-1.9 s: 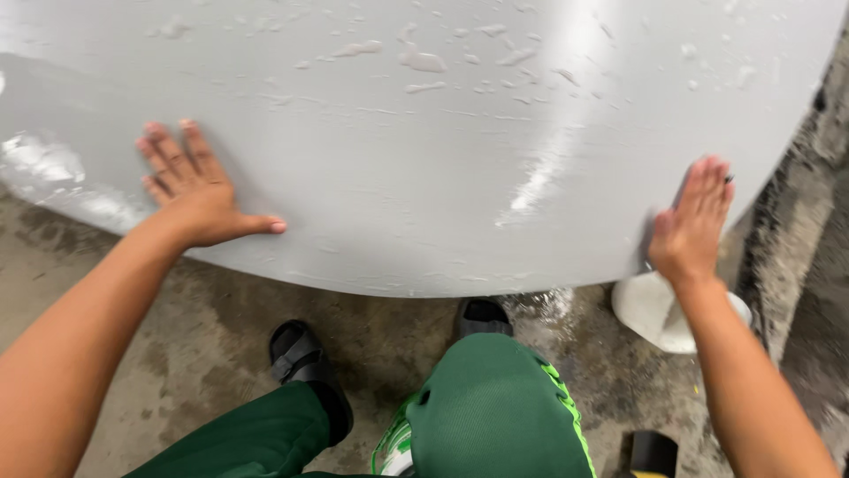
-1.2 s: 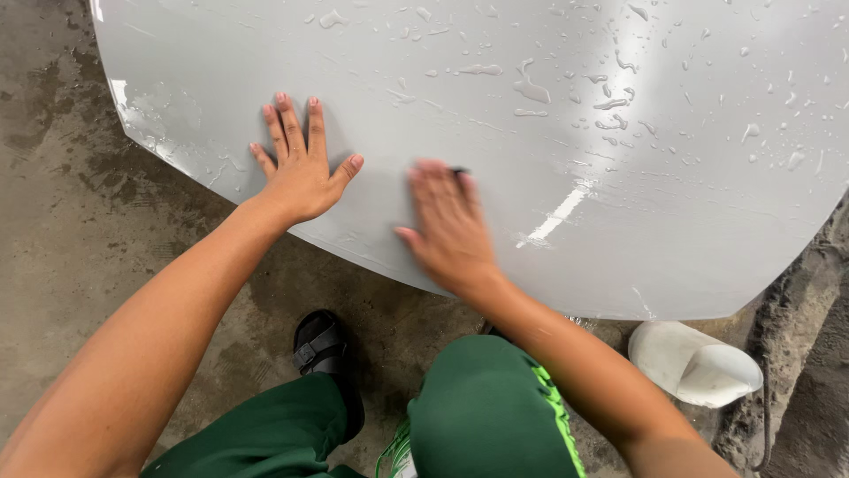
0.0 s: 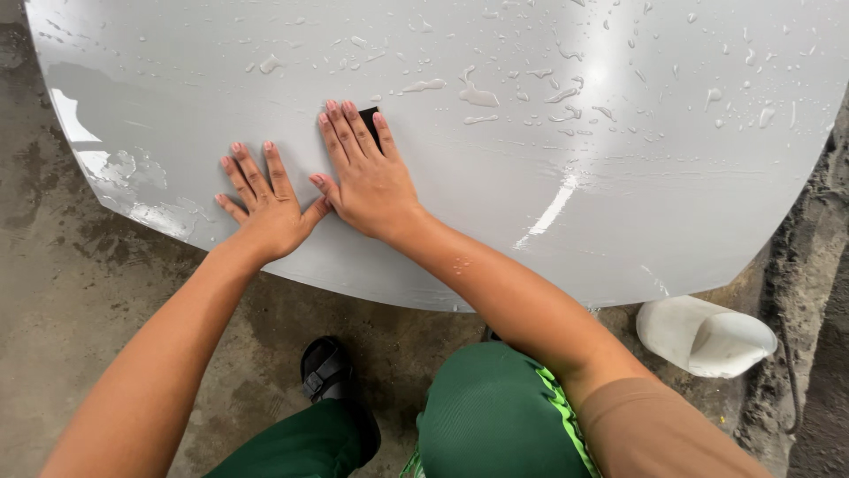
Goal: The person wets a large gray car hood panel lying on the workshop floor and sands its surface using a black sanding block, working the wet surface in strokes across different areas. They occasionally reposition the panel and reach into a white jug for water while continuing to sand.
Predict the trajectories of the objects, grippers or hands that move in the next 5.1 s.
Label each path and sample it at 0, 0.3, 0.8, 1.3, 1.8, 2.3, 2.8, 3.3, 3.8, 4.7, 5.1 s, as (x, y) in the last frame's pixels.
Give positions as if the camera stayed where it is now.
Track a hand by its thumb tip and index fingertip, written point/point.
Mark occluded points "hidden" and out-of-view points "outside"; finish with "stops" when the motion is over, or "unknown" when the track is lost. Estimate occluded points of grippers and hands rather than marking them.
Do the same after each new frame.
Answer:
black sanding block: (361, 133) (578, 163) (791, 178) (704, 196) (814, 181) (661, 172) (764, 179) (730, 182) (456, 141) (751, 180) (570, 156)
left hand: (334, 199)/(262, 146) (326, 206)/(255, 149) (316, 212)/(240, 155) (324, 207)/(252, 152) (323, 210)/(249, 153) (327, 203)/(253, 147) (324, 202)/(248, 142) (328, 203)/(255, 146) (329, 200)/(258, 147) (327, 205)/(256, 152) (345, 194)/(281, 144)
right hand: (314, 176)/(328, 114) (535, 199)/(549, 146) (770, 177)/(791, 142) (665, 198)/(702, 159) (800, 166)/(830, 147) (610, 193)/(638, 143) (729, 179)/(754, 139) (688, 190)/(722, 150) (411, 184)/(430, 126) (713, 190)/(744, 150) (526, 184)/(550, 131)

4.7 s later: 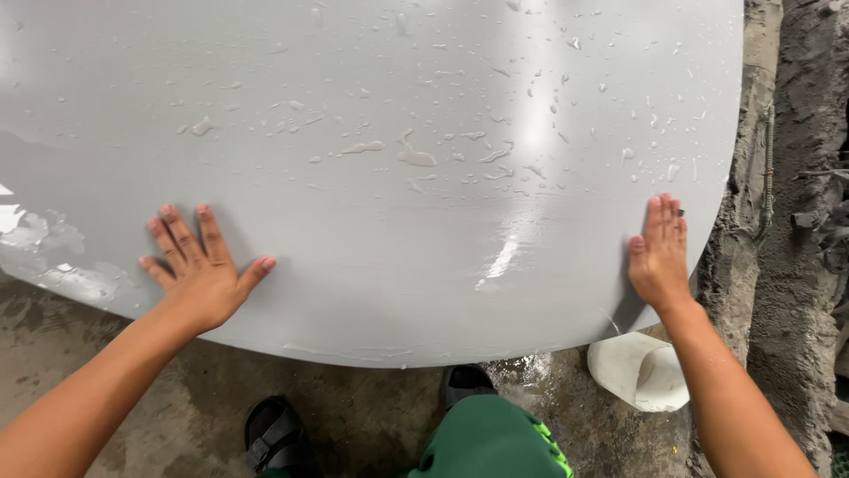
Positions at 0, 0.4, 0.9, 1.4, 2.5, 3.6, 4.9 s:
black sanding block: (667, 226) (506, 210) (278, 173) (478, 208) (154, 143) (701, 240) (511, 187)
left hand: (272, 261)/(196, 209) (290, 249)/(223, 201) (245, 226)/(218, 193) (209, 217)/(172, 179) (167, 256)/(126, 231) unknown
right hand: (637, 235)/(659, 200) (468, 236)/(487, 187) (223, 202)/(242, 139) (435, 233)/(454, 181) (101, 180)/(120, 112) (678, 237)/(699, 209) (471, 195)/(502, 154)

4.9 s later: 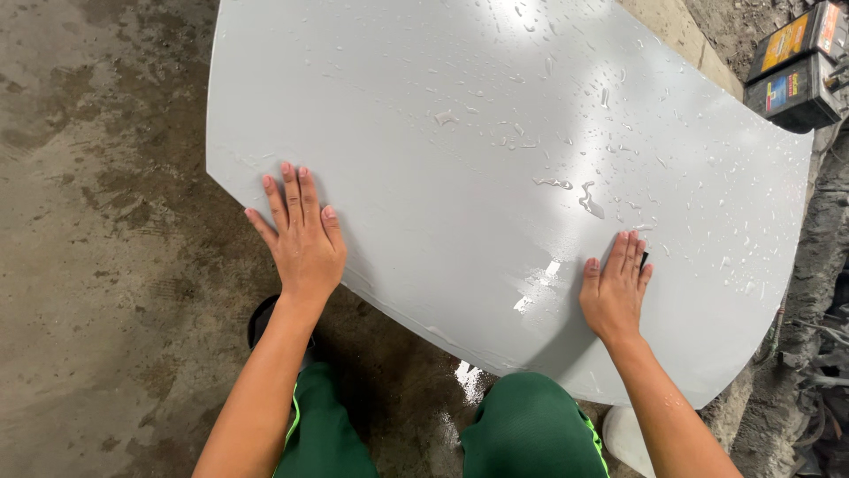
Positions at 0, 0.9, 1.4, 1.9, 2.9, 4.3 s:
black sanding block: (630, 266) (584, 237) (595, 249) (501, 205) outside (527, 245)
left hand: (327, 208)/(301, 171) (318, 198)/(293, 157) (310, 183)/(281, 140) (323, 203)/(298, 166) (334, 212)/(306, 175) (329, 212)/(302, 171)
right hand: (591, 260)/(626, 235) (560, 279)/(557, 232) (552, 275)/(552, 231) (463, 230)/(468, 174) (208, 36)/outside (502, 295)/(504, 238)

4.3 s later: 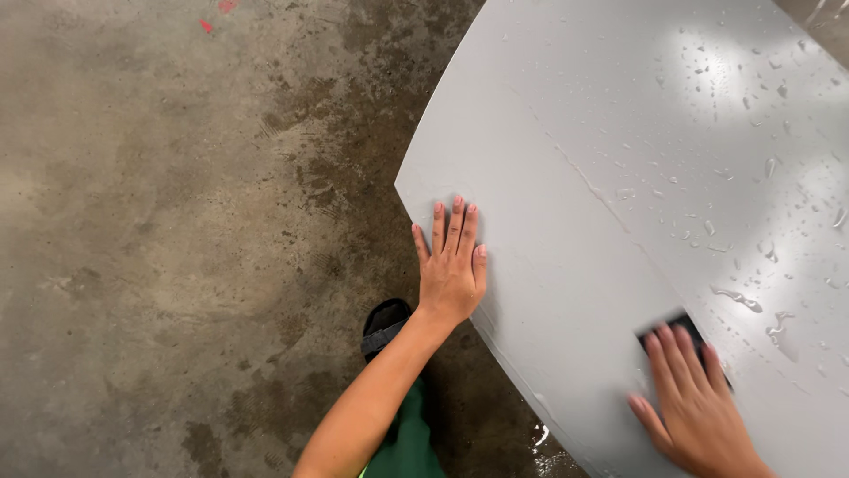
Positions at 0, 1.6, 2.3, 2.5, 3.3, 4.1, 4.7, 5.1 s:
black sanding block: (683, 356) (496, 127) (599, 219) (514, 96) (505, 103) (791, 444) (607, 233) outside
left hand: (480, 249)/(470, 207) (483, 249)/(449, 209) (468, 247)/(441, 208) (466, 247)/(438, 209) (475, 250)/(444, 211) (539, 285)/(531, 203) (519, 323)/(537, 240) (515, 319)/(532, 238)
right hand: (634, 397)/(656, 337) (470, 181)/(479, 125) (553, 268)/(564, 208) (461, 128)/(478, 73) (462, 133)/(474, 81) (728, 470)/(766, 424) (576, 275)/(577, 225) (819, 475)/(795, 439)

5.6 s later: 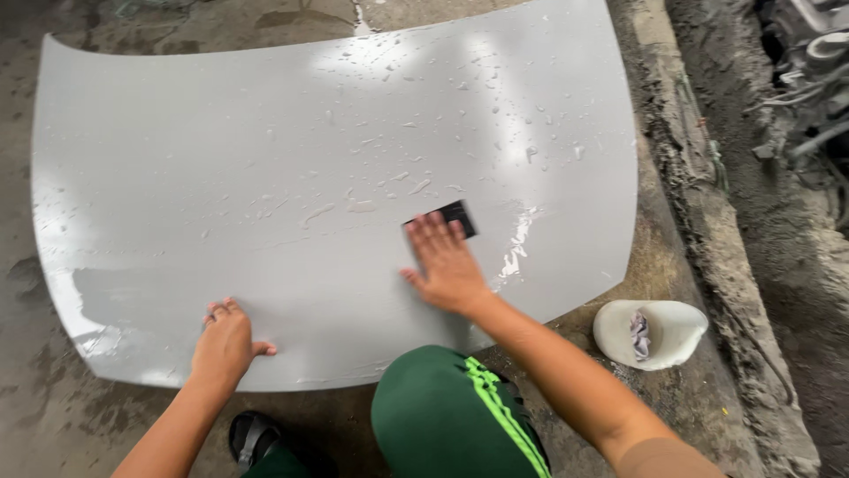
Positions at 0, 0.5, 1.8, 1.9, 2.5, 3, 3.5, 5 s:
black sanding block: (440, 227) (632, 188) (590, 204) (634, 190) (592, 229) (505, 279) (459, 301) (454, 215)
left hand: (273, 353)/(221, 300) (272, 356)/(221, 306) (265, 362)/(211, 312) (264, 362)/(211, 312) (270, 357)/(216, 306) (272, 356)/(218, 304) (276, 357)/(223, 307) (288, 347)/(238, 297)
right hand: (409, 265)/(419, 219) (597, 200)/(611, 166) (565, 229)/(578, 192) (607, 202)/(626, 174) (565, 252)/(579, 215) (495, 310)/(500, 268) (466, 318)/(474, 275) (417, 240)/(442, 202)

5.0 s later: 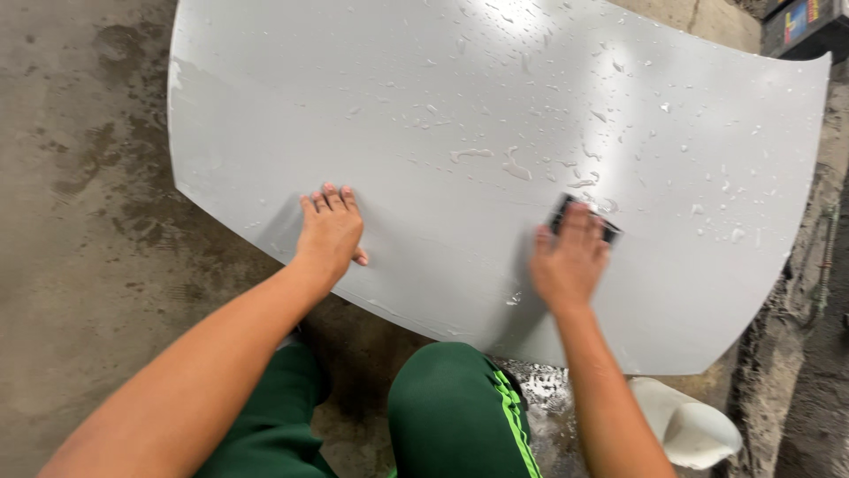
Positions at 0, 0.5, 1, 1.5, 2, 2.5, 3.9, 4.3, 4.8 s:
black sanding block: (584, 226) (451, 179) (438, 175) (524, 214) (590, 244) (487, 209) (460, 188) (528, 207) (507, 203)
left hand: (360, 259)/(342, 187) (404, 204)/(399, 163) (447, 229)/(456, 178) (527, 275)/(553, 225) (595, 298)/(614, 261) (519, 257)/(524, 209) (489, 229)/(493, 179) (558, 253)/(548, 197) (529, 248)/(526, 191)
right hand: (540, 229)/(581, 207) (643, 204)/(650, 158) (819, 239)/(814, 195) (635, 298)/(668, 255) (629, 308)/(684, 245) (625, 302)/(685, 235) (624, 297)/(687, 229) stops

